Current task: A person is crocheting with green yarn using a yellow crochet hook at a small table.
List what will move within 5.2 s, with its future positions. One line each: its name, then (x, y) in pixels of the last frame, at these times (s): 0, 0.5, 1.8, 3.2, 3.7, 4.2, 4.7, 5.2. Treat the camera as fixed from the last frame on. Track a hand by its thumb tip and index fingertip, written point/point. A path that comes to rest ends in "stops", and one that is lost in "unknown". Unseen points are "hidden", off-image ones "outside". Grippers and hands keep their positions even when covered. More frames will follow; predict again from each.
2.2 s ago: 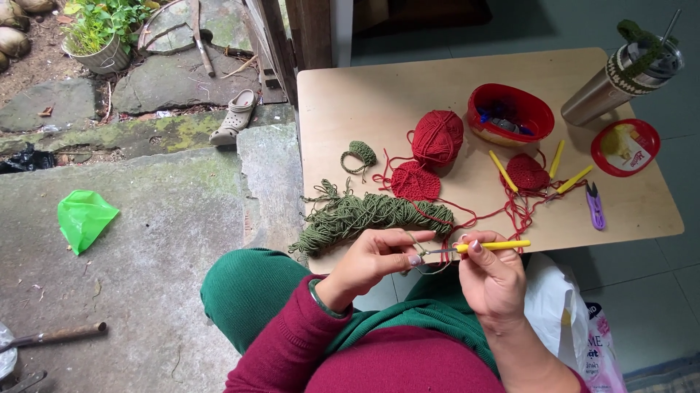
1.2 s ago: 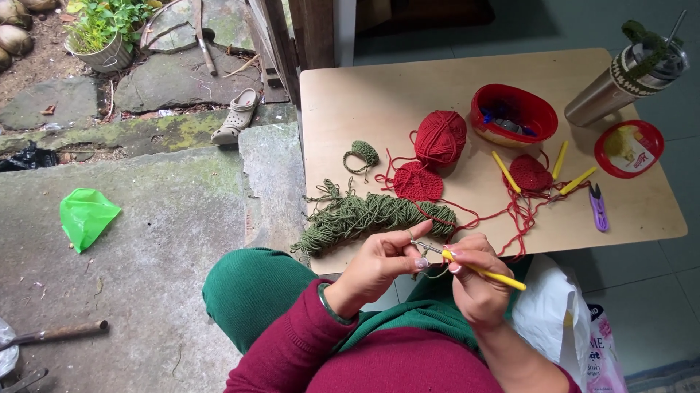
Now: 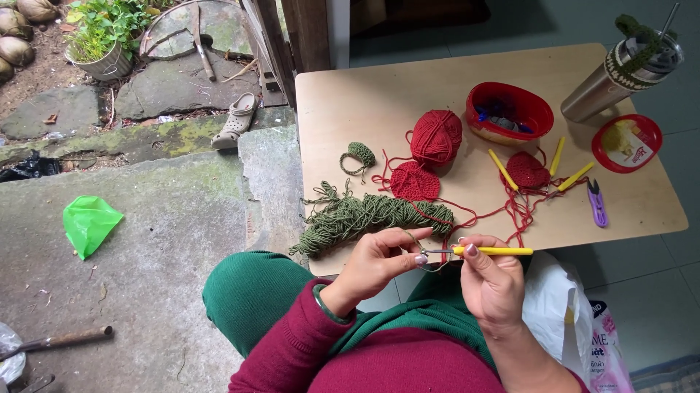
yellow crochet hook: (481, 251) (462, 273) (453, 282) (473, 266) (481, 261) (484, 247) (452, 277) (484, 261)
left hand: (424, 260)/(424, 255) (426, 261)/(426, 255) (429, 268)/(431, 257) (424, 258)/(428, 227) (412, 259)/(413, 257) (419, 269)/(429, 239) (421, 254)/(419, 255) (414, 264)/(422, 235)
right hand: (470, 249)/(470, 242) (443, 263)/(438, 263) (436, 270)/(430, 272) (449, 262)/(450, 253) (462, 260)/(462, 255) (479, 245)/(473, 242) (440, 267)/(429, 265) (463, 261)/(463, 258)

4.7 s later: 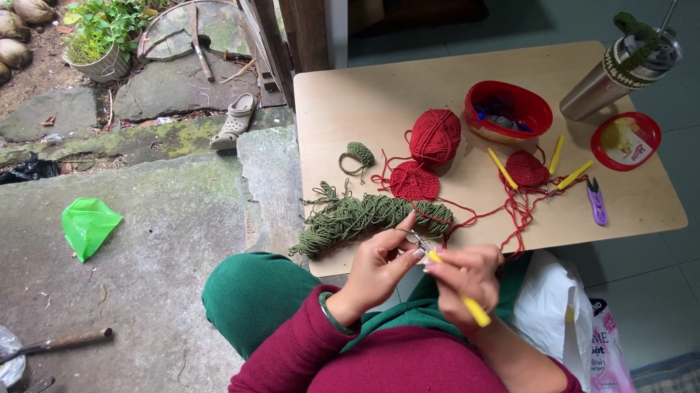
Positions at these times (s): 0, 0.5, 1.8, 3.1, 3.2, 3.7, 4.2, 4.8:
yellow crochet hook: (451, 277) (482, 261) (440, 279) (471, 264) (463, 271) (464, 268) (507, 239) (482, 220)
green crochet work in progress: (421, 254) (413, 256) (420, 254) (417, 258) (419, 260) (429, 263) (450, 243) (430, 230)
left hand: (420, 254)/(418, 255) (412, 265)/(421, 235) (421, 254)/(417, 216) (420, 258)/(428, 231) (421, 263)/(431, 235) (424, 270)/(431, 232) (425, 242)/(432, 229) (407, 233)/(415, 228)
right hand: (439, 267)/(428, 265) (461, 261)/(462, 258) (434, 264)/(418, 267) (447, 264)/(451, 252) (437, 268)/(439, 261) (441, 267)/(436, 262) (492, 238)/(490, 237) (469, 216)/(466, 210)

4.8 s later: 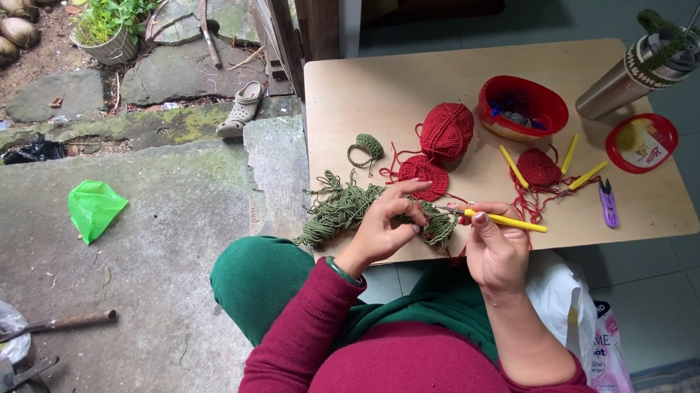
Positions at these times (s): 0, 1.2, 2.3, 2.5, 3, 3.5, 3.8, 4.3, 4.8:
yellow crochet hook: (494, 218) (450, 264) (485, 240) (479, 239) (468, 267) (494, 256) (495, 242) (490, 232) (445, 268)
green crochet work in progress: (440, 226) (430, 235) (412, 252) (429, 245) (431, 246) (427, 247) (426, 255) (434, 245) (425, 237)
left hand: (416, 229)/(425, 224) (435, 238)/(429, 204) (414, 244)/(429, 228) (427, 244)/(431, 220) (432, 250)/(432, 217) (419, 251)/(430, 224) (425, 261)/(441, 235) (428, 252)/(435, 224) (428, 236)/(425, 208)
right hand: (481, 213)/(478, 208) (430, 248)/(431, 245) (476, 237)/(467, 236) (469, 235)/(461, 234) (445, 252)/(435, 257) (470, 251)/(464, 248) (482, 241)/(473, 240) (480, 228)/(475, 226) (434, 253)/(421, 256)

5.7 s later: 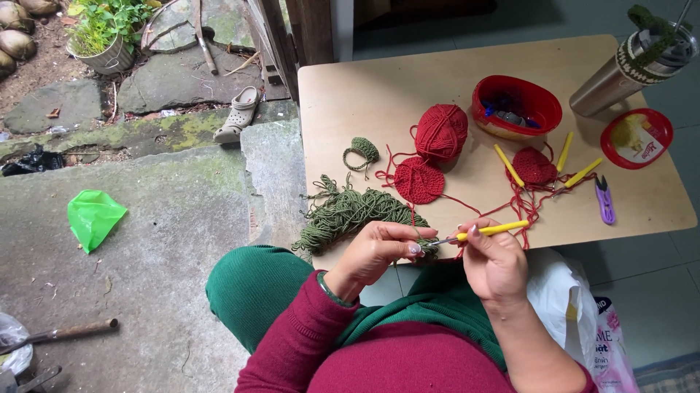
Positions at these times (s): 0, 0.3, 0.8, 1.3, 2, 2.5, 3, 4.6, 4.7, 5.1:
yellow crochet hook: (481, 231) (473, 231) (464, 251) (490, 248) (494, 235) (491, 245) (495, 226) hidden hidden (466, 219)
green crochet work in progress: (424, 250) (424, 244) (424, 244) (422, 245) (422, 244) (420, 242) (423, 235) hidden hidden (415, 242)
left hand: (419, 251)/(426, 230) (423, 240)/(426, 222) (423, 236)/(421, 210) (424, 240)/(427, 210) (428, 234)/(432, 212) (425, 235)/(430, 216) (432, 226)/(436, 203) (416, 235)/(433, 196) (414, 238)/(434, 197) (394, 224)/(397, 218)
right hand: (473, 231)/(467, 230) (466, 229)/(460, 226) (443, 242)/(439, 240) (465, 243)/(460, 239) (475, 229)/(471, 227) (459, 237)/(460, 234) (476, 221)/(476, 217) unknown

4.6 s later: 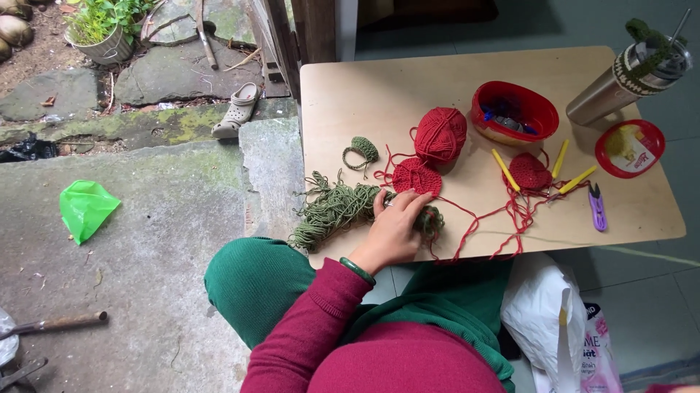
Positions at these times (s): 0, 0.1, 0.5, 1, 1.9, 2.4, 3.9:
yellow crochet hook: hidden hidden (464, 219) (475, 240) (469, 260) (474, 241) (475, 265)
green crochet work in progress: hidden hidden (413, 240) (419, 234) (399, 251) stops
left hand: (413, 235)/(431, 197) (411, 237)/(432, 197) (392, 221)/(395, 216) (404, 242)/(415, 212) (407, 245)/(411, 204) (402, 247)/(416, 219) (404, 247)/(418, 216)

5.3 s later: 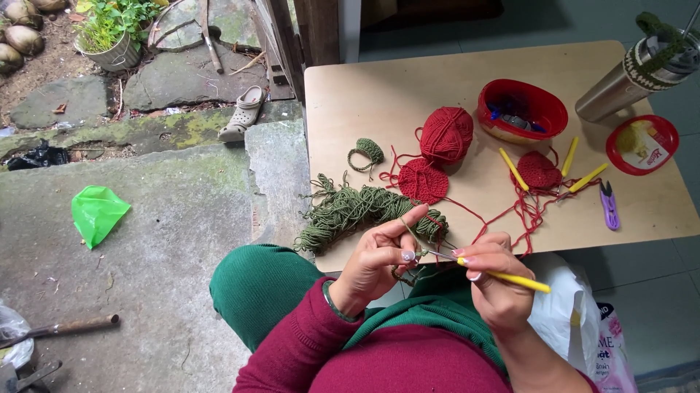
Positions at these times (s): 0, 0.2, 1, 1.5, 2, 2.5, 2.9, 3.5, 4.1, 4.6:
yellow crochet hook: (490, 271) (492, 258) (498, 251) (459, 281) (486, 278) (488, 251) (469, 276) (492, 272) (497, 246) (467, 279)
green crochet work in progress: (410, 265) (413, 265) (432, 261) (434, 258) (412, 263) (411, 268) (431, 258) (412, 267) (423, 259) (431, 254)
left hand: (411, 256)/(425, 210) (414, 259)/(430, 214) (434, 270)/(437, 220) (433, 260)/(422, 204) (419, 255)/(420, 207) (415, 260)/(429, 221) (433, 259)/(424, 209) (411, 261)/(430, 223) (421, 264)/(430, 222) (430, 253)/(426, 253)
right hand: (468, 266)/(463, 268) (480, 258)/(471, 252) (487, 249)/(480, 246) (443, 260)/(437, 263) (463, 268)/(463, 273) (480, 250)/(473, 244) (449, 261)/(445, 258) (469, 270)/(467, 267) (488, 244)/(480, 237) (442, 261)/(439, 258)

